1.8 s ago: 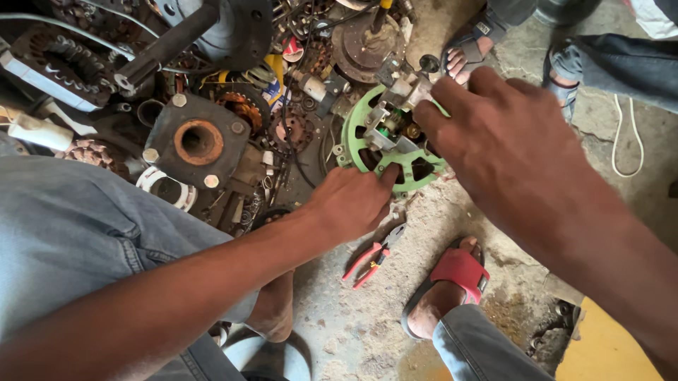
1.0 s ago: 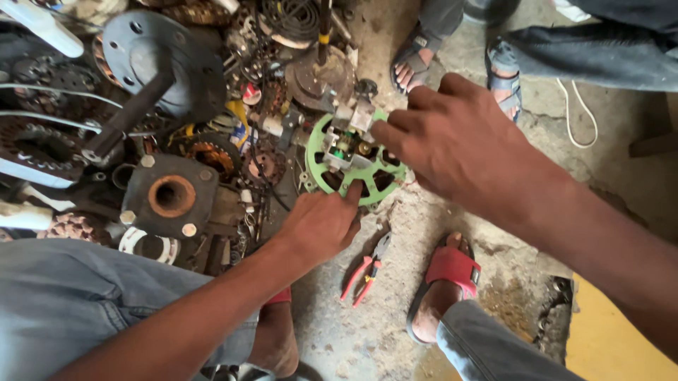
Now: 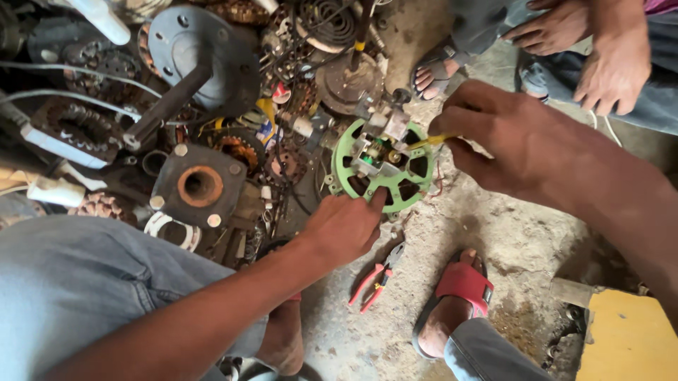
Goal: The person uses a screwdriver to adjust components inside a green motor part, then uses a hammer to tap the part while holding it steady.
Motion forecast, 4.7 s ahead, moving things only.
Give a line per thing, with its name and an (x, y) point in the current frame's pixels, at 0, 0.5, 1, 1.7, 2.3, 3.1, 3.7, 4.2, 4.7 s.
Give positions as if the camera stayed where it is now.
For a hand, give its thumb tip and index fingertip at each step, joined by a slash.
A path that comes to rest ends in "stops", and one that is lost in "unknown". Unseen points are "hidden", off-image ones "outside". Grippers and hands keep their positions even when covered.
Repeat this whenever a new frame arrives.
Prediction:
yellow-handled screwdriver: (429, 141) (414, 146) (412, 147) hidden hidden hidden (412, 152) (404, 182) (395, 180)
right hand: (451, 155)/(436, 128) (432, 159)/(419, 132) (428, 161)/(419, 135) (446, 154)/(432, 140) (434, 159)/(404, 137) (430, 157)/(408, 138) (461, 151)/(430, 126) (427, 171)/(396, 149) (418, 162)/(407, 152)

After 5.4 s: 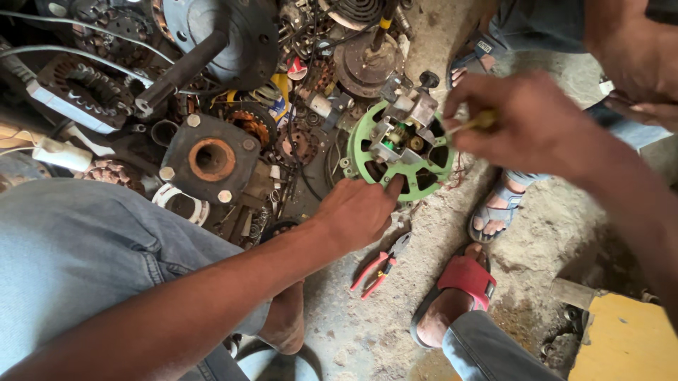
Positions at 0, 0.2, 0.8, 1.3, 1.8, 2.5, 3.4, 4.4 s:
yellow-handled screwdriver: (479, 121) (502, 127) (416, 212) (381, 247) (423, 256) (463, 167) (451, 167) (455, 166)
left hand: (382, 213)/(388, 186) (380, 212)/(387, 182) (368, 217)/(389, 180) (374, 212)/(387, 187) (376, 211)/(386, 189) (372, 218)/(387, 189) stops
right hand: (457, 139)/(450, 115) (484, 150)/(475, 131) (403, 261)/(389, 239) (388, 249)/(391, 239) (427, 264)/(420, 242) (465, 176)/(456, 161) (449, 176)/(443, 157) (449, 163)/(445, 164)

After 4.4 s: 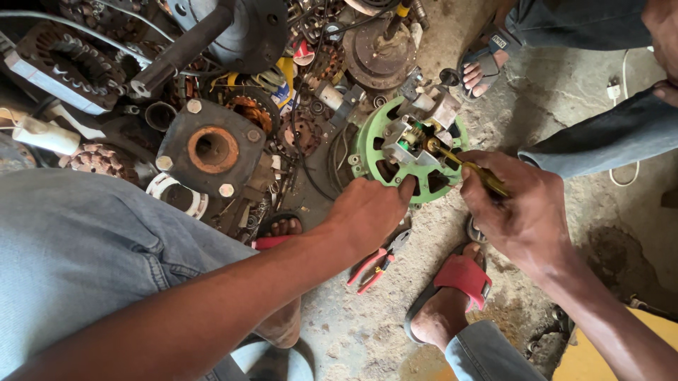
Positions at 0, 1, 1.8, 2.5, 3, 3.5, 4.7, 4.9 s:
yellow-handled screwdriver: (476, 171) hidden hidden (482, 158) (523, 195) (406, 240) (433, 225) (476, 203)
small brass gear: (433, 144) hidden hidden hidden (457, 185) hidden hidden hidden
left hand: (379, 216)/(397, 186) (383, 213)/(397, 185) (388, 209)/(401, 185) (388, 210)/(401, 187) (388, 204)/(399, 182) (383, 209)/(402, 176) stops
right hand: (470, 169)/(464, 169) (449, 165)/(427, 139) (473, 166)/(437, 148) (465, 156)/(440, 150) (488, 198)/(460, 186) (391, 238)/(388, 229) (421, 215)/(431, 217) (461, 190)/(461, 193)

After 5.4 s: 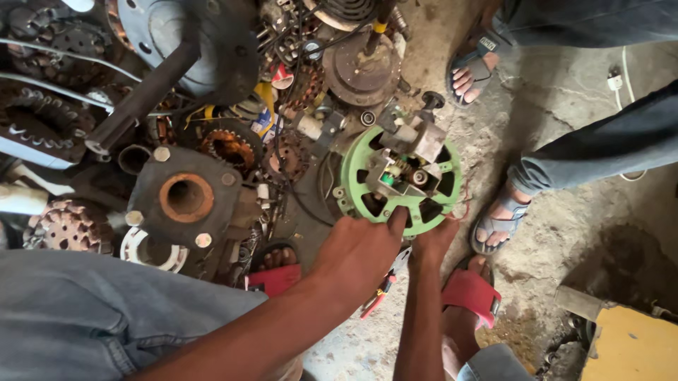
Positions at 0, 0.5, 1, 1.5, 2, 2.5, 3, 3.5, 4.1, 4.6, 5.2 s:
yellow-handled screwdriver: hidden hidden hidden (481, 218) (461, 207) (460, 202) (476, 180) (480, 181) (486, 182) (477, 177) (474, 169)
left hand: (375, 247)/(391, 220) (390, 259)/(388, 218) (388, 258)/(387, 217) (381, 255)/(389, 210) (378, 254)/(389, 211) (369, 252)/(388, 210) (372, 247)/(389, 209) (376, 241)/(394, 204) (376, 251)/(390, 217) (379, 246)/(389, 219) (382, 255)/(382, 248)
right hand: (415, 204)/(423, 198) (414, 209)/(419, 205) (426, 210)/(431, 210) (475, 220)/(487, 202) (453, 196)/(463, 192) (442, 191)/(452, 188) (465, 185)/(461, 185) (462, 194)/(433, 178) (462, 177)/(510, 149) (452, 168)/(495, 162) (455, 161)/(495, 162)

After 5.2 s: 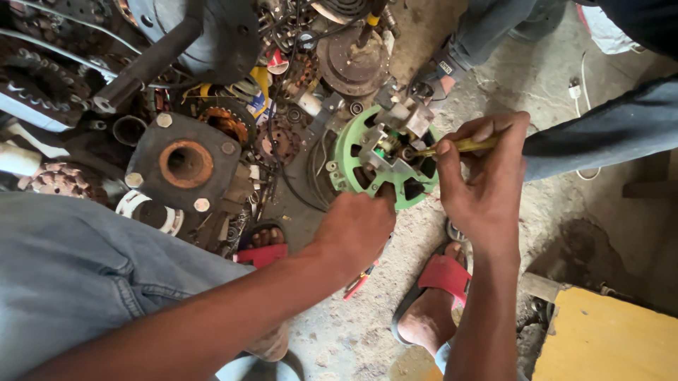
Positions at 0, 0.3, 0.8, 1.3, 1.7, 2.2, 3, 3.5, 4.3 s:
yellow-handled screwdriver: (463, 146) (464, 144) (471, 145) (427, 147) (427, 150) (426, 149) (472, 169) (433, 170) (436, 167)
left hand: (370, 231)/(370, 225) (370, 220)/(376, 203) (370, 231)/(366, 226) (362, 222)/(367, 218) (372, 217)/(380, 192) (369, 227)/(377, 196) (372, 241)/(380, 187) (370, 229)/(381, 188) (366, 215)/(373, 198)
right hand: (445, 139)/(482, 139) (445, 137)/(481, 137) (450, 142)/(490, 140) (521, 92)/(481, 122) (514, 90)/(478, 121) (510, 90)/(477, 120) (455, 158)/(482, 148) (447, 178)/(452, 177) (451, 172)/(458, 182)

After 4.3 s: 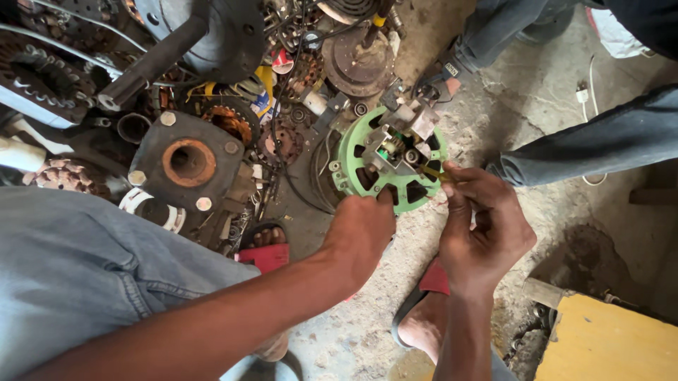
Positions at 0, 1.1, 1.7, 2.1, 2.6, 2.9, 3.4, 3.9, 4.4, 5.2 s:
yellow-handled screwdriver: (436, 175) (436, 179) (435, 176) (436, 180) (434, 180) (432, 181) (430, 179) (439, 179) (468, 195) (434, 179)
green motor housing with gearbox: (393, 159) (392, 160) (391, 160) (391, 161) (391, 161) (389, 161) (388, 159) (392, 156) (390, 160) (406, 143)
left hand: (367, 222)/(375, 204) (374, 230)/(378, 209) (372, 229)/(374, 223) (371, 229)/(374, 211) (365, 235)/(370, 224) (357, 226)/(363, 220) (358, 224)/(365, 206) (359, 230)/(366, 225) (362, 229)/(365, 216) (364, 180)/(368, 109)
right hand: (452, 181)/(458, 190) (453, 187)/(453, 194) (452, 186)/(452, 192) (454, 189)/(452, 195) (448, 192)/(445, 198) (450, 192)/(446, 198) (448, 190)/(446, 196) (460, 194)/(454, 205) (455, 186)/(480, 182) (428, 195)/(445, 203)

